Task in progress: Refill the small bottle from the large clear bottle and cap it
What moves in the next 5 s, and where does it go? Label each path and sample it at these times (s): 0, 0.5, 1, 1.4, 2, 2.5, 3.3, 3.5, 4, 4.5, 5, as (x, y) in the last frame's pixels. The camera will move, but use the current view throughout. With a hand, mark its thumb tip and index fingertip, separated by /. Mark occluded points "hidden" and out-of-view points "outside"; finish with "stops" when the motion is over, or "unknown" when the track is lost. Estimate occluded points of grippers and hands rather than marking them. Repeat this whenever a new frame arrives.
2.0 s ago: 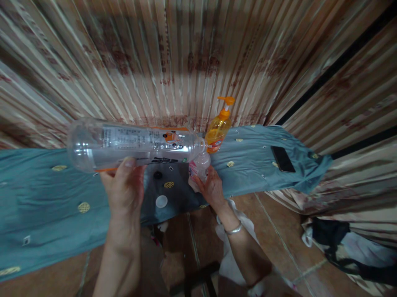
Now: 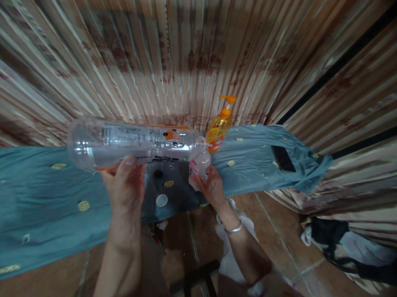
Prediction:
left hand: (139, 155)/(121, 143) (141, 155)/(122, 144) (138, 154)/(117, 140) (140, 154)/(122, 143) (139, 155)/(118, 139) (139, 155)/(119, 140) (139, 155)/(120, 142) (140, 156)/(119, 142) (142, 155)/(116, 135) stops

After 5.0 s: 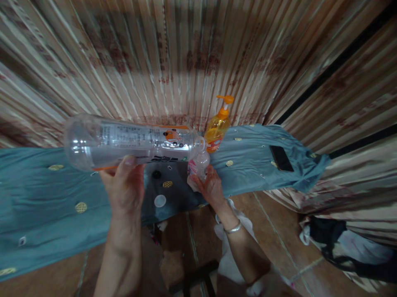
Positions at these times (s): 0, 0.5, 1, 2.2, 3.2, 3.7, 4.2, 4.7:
left hand: (140, 155)/(114, 138) (140, 153)/(110, 133) (137, 153)/(110, 133) (139, 155)/(120, 147) (138, 156)/(116, 138) (139, 155)/(119, 143) (139, 156)/(110, 136) (141, 155)/(114, 136)

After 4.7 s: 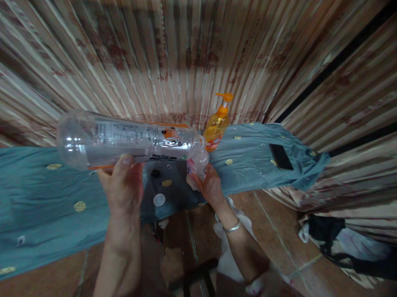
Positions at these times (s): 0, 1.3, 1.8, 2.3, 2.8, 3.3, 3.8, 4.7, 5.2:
large clear plastic bottle: (129, 142) (129, 141) (129, 141) (129, 140) (130, 139) (131, 138) (132, 135) (133, 133) (132, 131)
left hand: (138, 154)/(110, 134) (136, 154)/(120, 148) (136, 154)/(118, 144) (137, 153)/(111, 134) (138, 151)/(114, 136) (139, 149)/(120, 138) (140, 148)/(118, 133) (143, 146)/(116, 128) (139, 144)/(124, 149)

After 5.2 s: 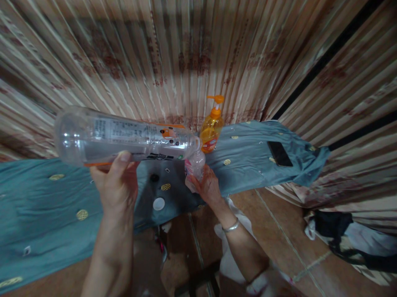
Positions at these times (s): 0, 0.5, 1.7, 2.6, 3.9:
left hand: (132, 152)/(119, 157) (135, 150)/(122, 152) (134, 154)/(121, 164) (134, 154)/(112, 151) (132, 153)/(116, 153)

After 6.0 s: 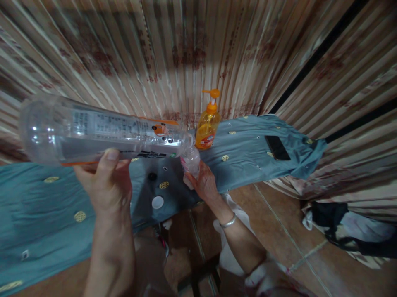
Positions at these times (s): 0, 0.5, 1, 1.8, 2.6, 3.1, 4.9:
large clear plastic bottle: (109, 134) (109, 133) (109, 132) (150, 133) (115, 150) (111, 148) (100, 132)
small clear bottle with pink label: (191, 163) (190, 163) (190, 163) (181, 161) stops
left hand: (120, 150)/(104, 152) (122, 147)/(104, 154) (125, 147)/(103, 144) (137, 138)/(138, 140) (105, 155)/(98, 156) (99, 153)/(91, 154) (96, 139)/(74, 138)
right hand: (185, 172)/(194, 160) (185, 172)/(194, 160) (184, 172)/(192, 161) (174, 172)/(183, 159) (179, 170)/(185, 160) stops

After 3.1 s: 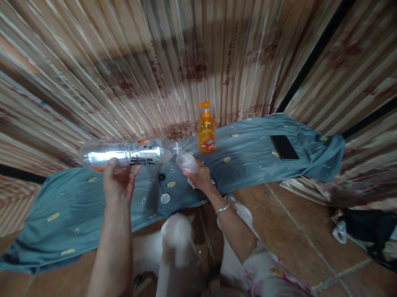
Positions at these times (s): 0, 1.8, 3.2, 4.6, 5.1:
large clear plastic bottle: (128, 154) (121, 143) (122, 140) (123, 135) (124, 133)
left hand: (121, 158)/(116, 159) (118, 148)/(106, 148) (121, 146)/(108, 145) (122, 140)/(105, 135) (125, 139)/(102, 127)

